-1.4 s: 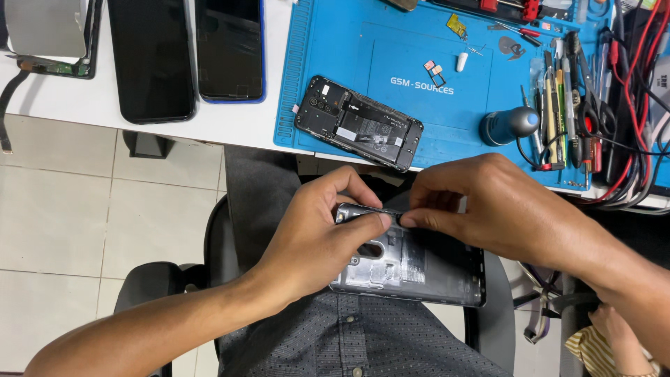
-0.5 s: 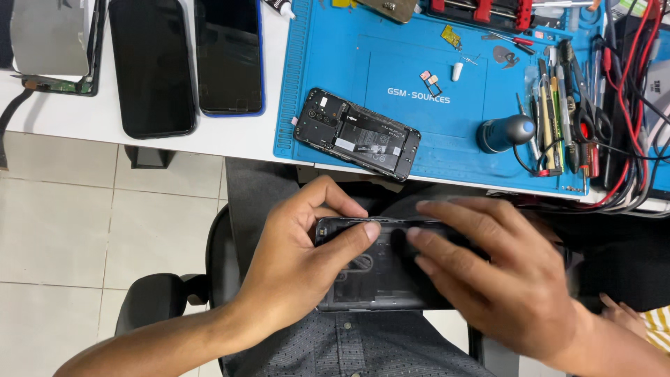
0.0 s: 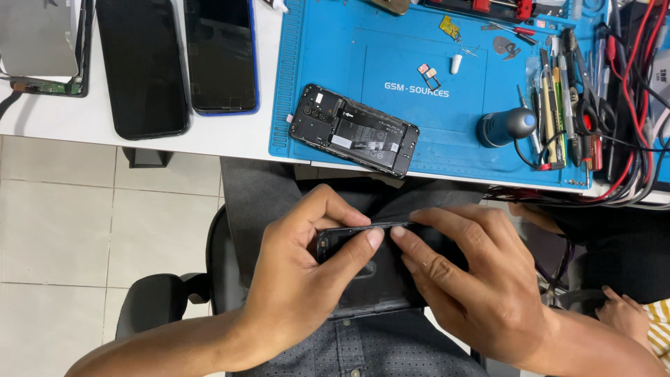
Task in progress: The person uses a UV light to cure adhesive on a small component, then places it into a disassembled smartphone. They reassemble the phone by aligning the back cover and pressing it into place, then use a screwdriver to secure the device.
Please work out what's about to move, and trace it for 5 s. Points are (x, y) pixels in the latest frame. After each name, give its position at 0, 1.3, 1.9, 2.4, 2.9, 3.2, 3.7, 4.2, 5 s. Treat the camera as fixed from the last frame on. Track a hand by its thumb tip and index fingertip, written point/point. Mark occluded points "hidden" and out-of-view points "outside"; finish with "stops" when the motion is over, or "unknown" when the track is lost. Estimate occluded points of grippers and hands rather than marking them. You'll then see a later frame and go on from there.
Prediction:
black phone back cover: (396, 268) (391, 280) (400, 300) (399, 309) (398, 330) (395, 326) (375, 309) (365, 286) (380, 305)
small piece of clear tape: hidden hidden hidden hidden (403, 312) (407, 314) (429, 221) (446, 148) (446, 148)
left hand: (377, 231)/(361, 235) (383, 265)/(372, 260) (393, 290)/(371, 260) (392, 302)/(380, 269) (389, 326)/(382, 298) (384, 319)/(373, 299) (363, 284)/(351, 271) (356, 263)/(339, 257) (380, 297)/(352, 288)
right hand: (411, 253)/(396, 233) (428, 282)/(444, 267) (422, 288)/(405, 272) (423, 290)/(418, 297) (403, 313)/(399, 321) (407, 299)/(411, 307) (488, 155)/(485, 162) (455, 170)/(445, 161) (395, 302)/(390, 277)

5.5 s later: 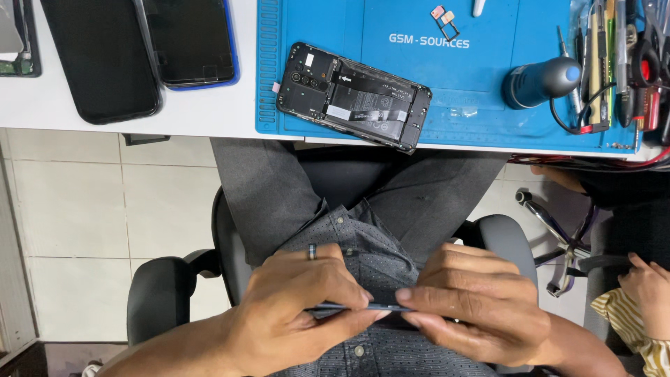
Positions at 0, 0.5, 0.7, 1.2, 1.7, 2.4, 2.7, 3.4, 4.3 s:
black phone back cover: (385, 310) (384, 304) (382, 298) (384, 307) (388, 290) (391, 285) (393, 282) (393, 284) (383, 291)
left hand: (385, 313)/(360, 305) (375, 274)/(375, 267) (368, 260)/(367, 255) (362, 262)/(370, 258) (365, 250)/(374, 245) (371, 249)/(373, 244) (372, 249)/(375, 244) (372, 250)/(377, 244) (362, 253)/(365, 248)
right hand: (402, 315)/(399, 294) (403, 283)/(387, 262) (415, 275)/(393, 255) (394, 289)/(383, 264) (417, 262)/(412, 246) (410, 259)/(406, 244) (405, 240)/(406, 235) (402, 243)/(407, 232) (419, 281)/(398, 257)

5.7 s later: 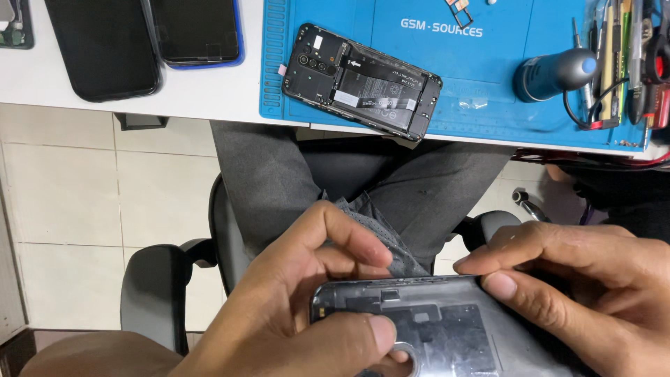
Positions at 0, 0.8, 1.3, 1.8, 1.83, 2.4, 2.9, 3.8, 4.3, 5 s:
black phone back cover: (445, 335) (415, 297) (371, 254) (337, 227) (337, 227) (302, 225) hidden hidden hidden hidden
disassembled smartphone with Meetoo screen: (362, 82) (362, 82) (358, 83) (380, 81) (383, 78) (386, 245) (364, 236) (367, 301) (357, 321) (358, 323)
left hand: (385, 317)/(389, 269) (382, 254)/(376, 254) (337, 223)/(334, 221) (302, 209)/(306, 193) (299, 207)/(306, 194) (271, 172)/(339, 190) (277, 180)/(348, 195) (358, 297)/(366, 278) (351, 332)/(357, 311) (355, 335)/(359, 315)
right hand: (485, 280)/(458, 264) (466, 263)/(454, 243) (405, 121)/(416, 59) (387, 111)/(407, 97) (395, 109)/(408, 94) (411, 299)/(390, 243) (378, 281)/(369, 237) (399, 303)/(388, 265) (383, 335)/(376, 318) (385, 333)/(370, 320)

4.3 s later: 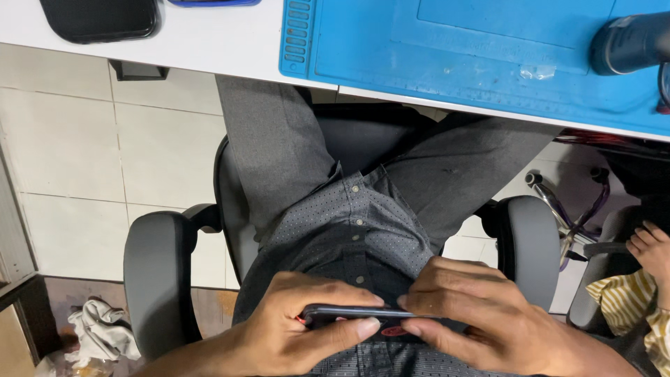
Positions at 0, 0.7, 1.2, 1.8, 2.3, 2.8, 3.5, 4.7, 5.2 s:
disassembled smartphone with Meetoo screen: (385, 317) (386, 320) (387, 318) (387, 322) (389, 327) (390, 327) (387, 325) (389, 327) (358, 286)
left hand: (375, 326)/(383, 303) (379, 329)/(385, 308) (381, 325)/(385, 306) (381, 329)/(377, 309) (384, 330)/(373, 310) (383, 332)/(375, 313) (379, 330)/(376, 308) (382, 328)/(369, 306) (348, 273)/(339, 267)
right hand: (411, 332)/(403, 312) (415, 331)/(397, 313) (416, 328)/(398, 308) (407, 330)/(381, 310) (407, 326)/(373, 310) (405, 326)/(372, 312) (409, 331)/(388, 304) (404, 328)/(371, 305) (429, 296)/(401, 278)

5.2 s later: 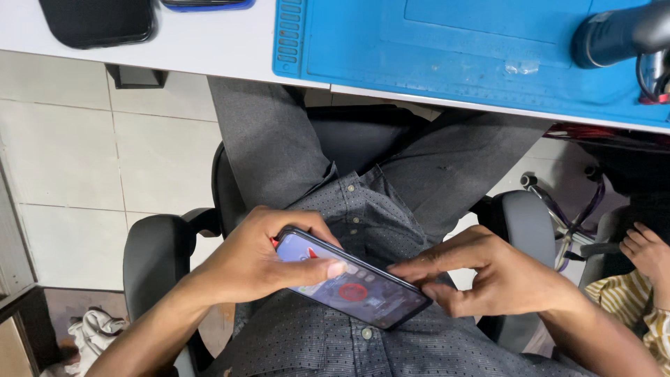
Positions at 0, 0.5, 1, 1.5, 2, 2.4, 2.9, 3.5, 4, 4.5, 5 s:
black phone back cover: hidden hidden hidden hidden hidden hidden (330, 3) (441, 10) stops
disassembled smartphone with Meetoo screen: (352, 280) (357, 275) (360, 278) (352, 136) (419, 7) (414, 14) (429, 22) (589, 0) (552, 4) (561, 5) (553, 3)
left hand: (343, 269)/(334, 263) (348, 264)/(339, 256) (351, 262)/(344, 253) (326, 103)/(306, 114) outside (358, 72)/outside (354, 74)/outside (344, 5)/outside (346, 16)/outside outside outside
right hand: (423, 290)/(394, 273) (434, 282)/(376, 255) (362, 247)/(349, 228) (379, 222)/(384, 85) (433, 75)/outside (427, 85)/outside (463, 89)/outside (621, 90)/outside (585, 82)/outside (589, 83)/outside (583, 76)/outside

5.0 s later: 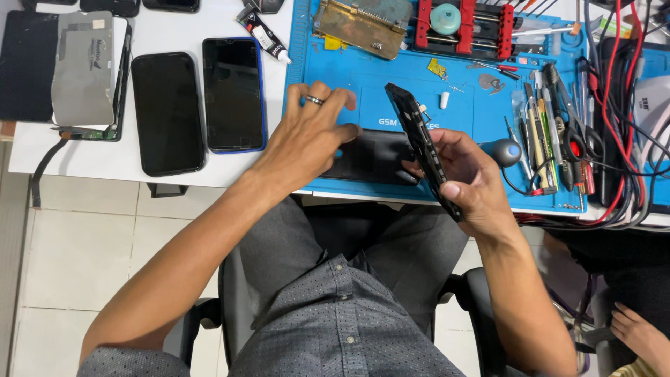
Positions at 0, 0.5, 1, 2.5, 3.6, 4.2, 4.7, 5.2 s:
disassembled smartphone with Meetoo screen: (423, 152) (395, 139) (368, 148) stops
silver craft knife: hidden hidden hidden (565, 98) (462, 294) (487, 313) (428, 317) (429, 319)
left hand: (326, 141)/(350, 133) (324, 131)/(328, 124) (340, 223)/(344, 214) (396, 264)/(395, 262) (400, 283)/(400, 277) (394, 277)/(391, 277) stops
right hand: (446, 186)/(427, 137) (390, 179)/(431, 124) (383, 210)/(399, 186) (562, 129)/(581, 102) (427, 287)/(460, 279) (492, 327)/(500, 297) (443, 336)/(433, 307) (436, 332)/(432, 311)

